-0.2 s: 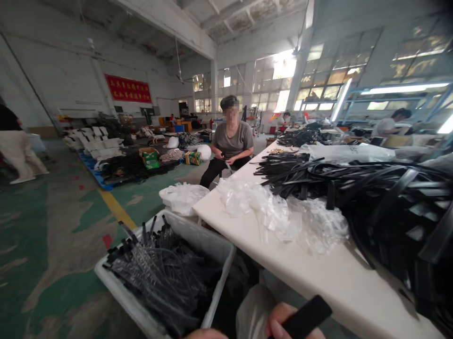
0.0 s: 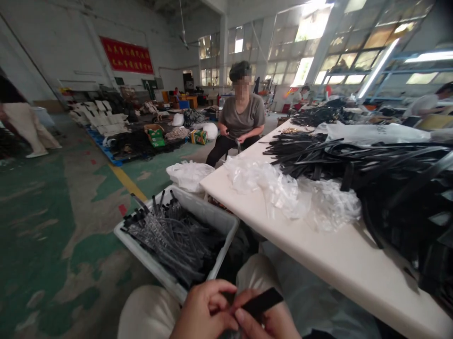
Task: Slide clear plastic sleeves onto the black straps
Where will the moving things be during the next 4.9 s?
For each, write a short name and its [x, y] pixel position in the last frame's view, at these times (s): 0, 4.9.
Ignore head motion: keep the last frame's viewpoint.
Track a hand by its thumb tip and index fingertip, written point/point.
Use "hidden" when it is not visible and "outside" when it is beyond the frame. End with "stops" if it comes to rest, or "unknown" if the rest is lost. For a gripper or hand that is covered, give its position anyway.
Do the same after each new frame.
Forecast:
left hand: [233, 326]/[234, 294] [224, 270]/[221, 283]

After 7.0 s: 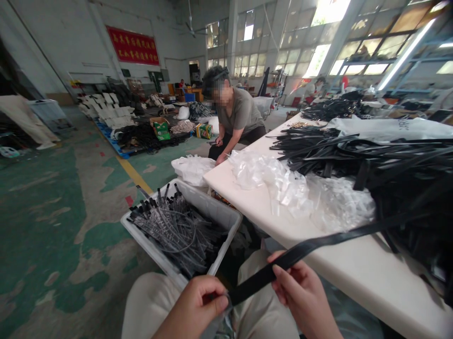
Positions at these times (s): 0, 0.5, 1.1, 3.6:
black strap: [329, 240] [316, 244] [336, 261] [270, 284]
clear plastic sleeve: [226, 318] [228, 310] [221, 303] [226, 292]
left hand: [228, 300]/[225, 305] [226, 304]/[229, 304] [229, 278]/[227, 300] [244, 276]/[243, 285]
right hand: [274, 261]/[270, 259] [298, 263]/[279, 261] [306, 252]/[296, 244] [271, 270]/[269, 281]

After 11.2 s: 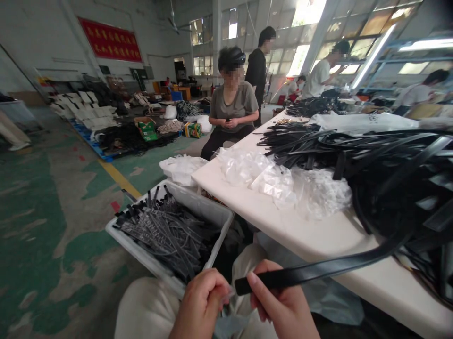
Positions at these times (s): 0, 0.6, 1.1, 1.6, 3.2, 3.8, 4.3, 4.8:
black strap: [368, 257] hidden hidden [368, 258] [364, 254] hidden hidden [305, 281]
clear plastic sleeve: [228, 301] hidden hidden [231, 291] [241, 300] [233, 307] [203, 301] [215, 316]

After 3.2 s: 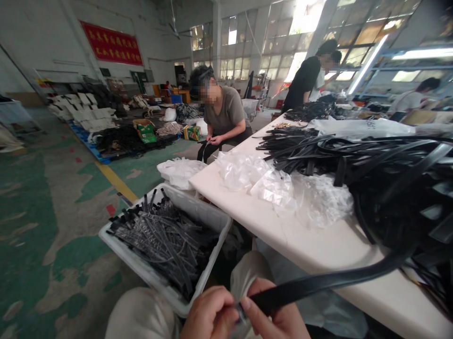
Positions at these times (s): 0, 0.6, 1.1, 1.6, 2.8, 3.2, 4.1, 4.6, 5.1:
black strap: [372, 271] hidden hidden [311, 306] [246, 311] [224, 297] [206, 280] [129, 305] [126, 234]
clear plastic sleeve: [239, 320] [231, 326] [198, 321] outside outside [206, 318] [197, 290] [129, 305] [126, 234]
left hand: [236, 309]/[233, 319] [228, 315]/[232, 322] [205, 300]/[207, 312] [230, 329]/[222, 321] [247, 306]/[232, 309] [242, 283]/[229, 290] [230, 256]/[219, 263] [136, 217]/[149, 215] [110, 243]/[107, 239]

